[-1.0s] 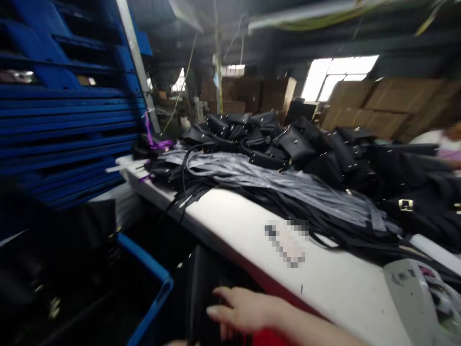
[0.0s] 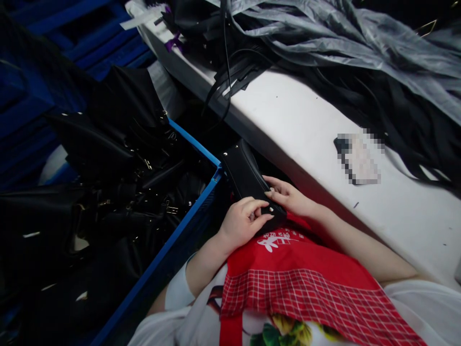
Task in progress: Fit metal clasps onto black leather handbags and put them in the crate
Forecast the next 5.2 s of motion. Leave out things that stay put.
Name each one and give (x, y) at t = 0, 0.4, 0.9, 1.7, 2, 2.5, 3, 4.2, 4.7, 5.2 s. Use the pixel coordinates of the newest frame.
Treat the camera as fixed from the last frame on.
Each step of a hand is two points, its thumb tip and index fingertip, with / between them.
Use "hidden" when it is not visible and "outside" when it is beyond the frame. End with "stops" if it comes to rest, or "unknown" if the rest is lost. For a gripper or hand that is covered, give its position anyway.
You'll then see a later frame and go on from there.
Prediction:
black leather handbag: (249, 181) (249, 179) (270, 211) (259, 200) (260, 199) (243, 200) (281, 174) hidden (297, 201) (270, 211)
left hand: (271, 217)/(269, 208) (271, 217)/(267, 219) (211, 187)/(211, 182) (231, 213)/(228, 210) (230, 213)/(231, 213) (221, 211)/(221, 208) (204, 196)/(209, 190) (264, 199)/(253, 218) (239, 190)/(220, 198) (229, 211)/(222, 220)
right hand: (264, 193)/(256, 179) (263, 198)/(256, 181) (290, 211)/(270, 199) (285, 215)/(272, 205) (284, 215)/(272, 199) (260, 215)/(257, 200) (296, 168)/(290, 169) unknown

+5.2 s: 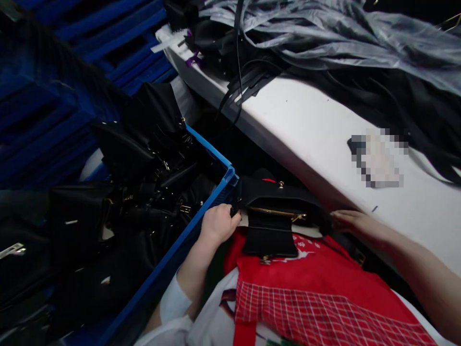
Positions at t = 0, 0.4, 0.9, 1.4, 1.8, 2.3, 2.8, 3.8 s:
black leather handbag: (279, 211) (277, 213) (283, 213) (280, 211) (275, 212) (282, 213) (286, 216) (266, 203)
left hand: (238, 210)/(231, 218) (251, 216)/(241, 226) (245, 206)/(237, 216) (243, 199)/(238, 210) (240, 197)/(237, 208) (241, 196)/(238, 209) (248, 200)/(245, 213) (241, 195)/(237, 209)
right hand: (327, 214)/(325, 219) (283, 220)/(271, 223) (249, 212)/(248, 206) (248, 206)/(252, 206) (251, 194)/(252, 195) (251, 198)/(252, 199) (251, 197)/(254, 197) (270, 187)/(264, 190)

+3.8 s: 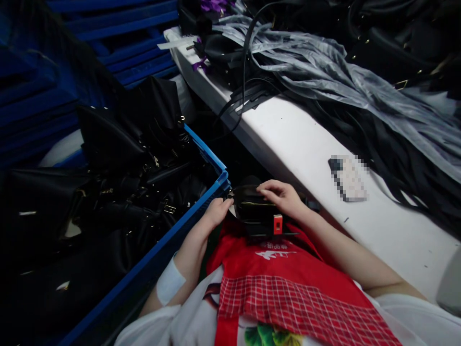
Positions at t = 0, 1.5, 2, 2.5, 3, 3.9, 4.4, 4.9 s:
black leather handbag: (257, 209) (272, 208) (270, 202) (273, 205) (270, 203) (268, 209) (267, 211) (264, 205)
left hand: (234, 200)/(228, 213) (264, 207)/(261, 213) (266, 204)/(262, 208) (259, 200)/(258, 209) (274, 218)/(273, 228) (242, 211)/(232, 198) (236, 207)/(232, 195) (237, 208)/(233, 194)
right hand: (263, 194)/(257, 196) (259, 223)/(263, 230) (261, 210)/(267, 223) (263, 209)/(263, 216) (270, 200)/(271, 216) (273, 253)/(264, 265) (248, 222)/(246, 220) (228, 216)/(227, 211)

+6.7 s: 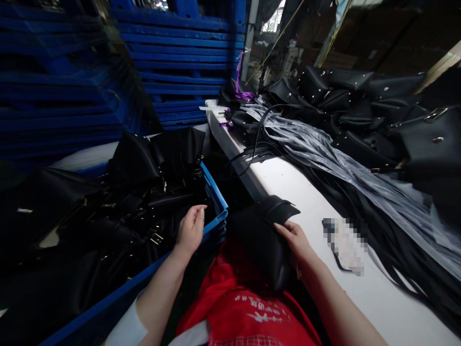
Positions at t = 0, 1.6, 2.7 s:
black leather handbag: (263, 235) (270, 221) (253, 267)
right hand: (276, 226)/(281, 235) (264, 252)/(269, 250) (273, 306)/(264, 296)

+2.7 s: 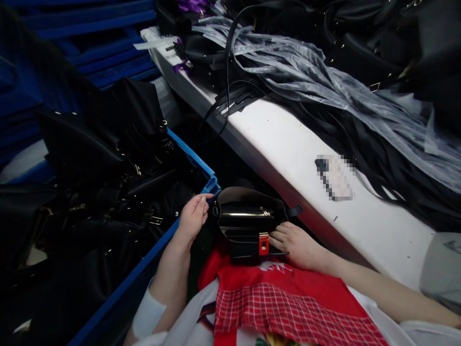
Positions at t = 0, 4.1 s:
left hand: (207, 196)/(212, 198) outside
right hand: (273, 246)/(264, 240) (266, 209)/(267, 210)

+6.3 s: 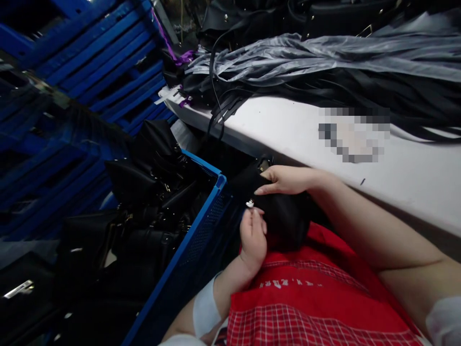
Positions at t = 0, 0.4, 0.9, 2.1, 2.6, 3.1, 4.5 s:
black leather handbag: (270, 207) (277, 226) (273, 224) (277, 228) (267, 231) (270, 214) (278, 203)
left hand: (260, 216)/(270, 220) (260, 232)/(259, 229) (271, 238)/(267, 239) (264, 257)/(263, 262) (200, 224)/(204, 225) unknown
right hand: (261, 196)/(263, 197) (258, 211)/(269, 218) (256, 213)/(274, 217) (261, 206)/(265, 214) (257, 242)/(264, 245) (263, 200)/(265, 200) (271, 183)/(271, 182)

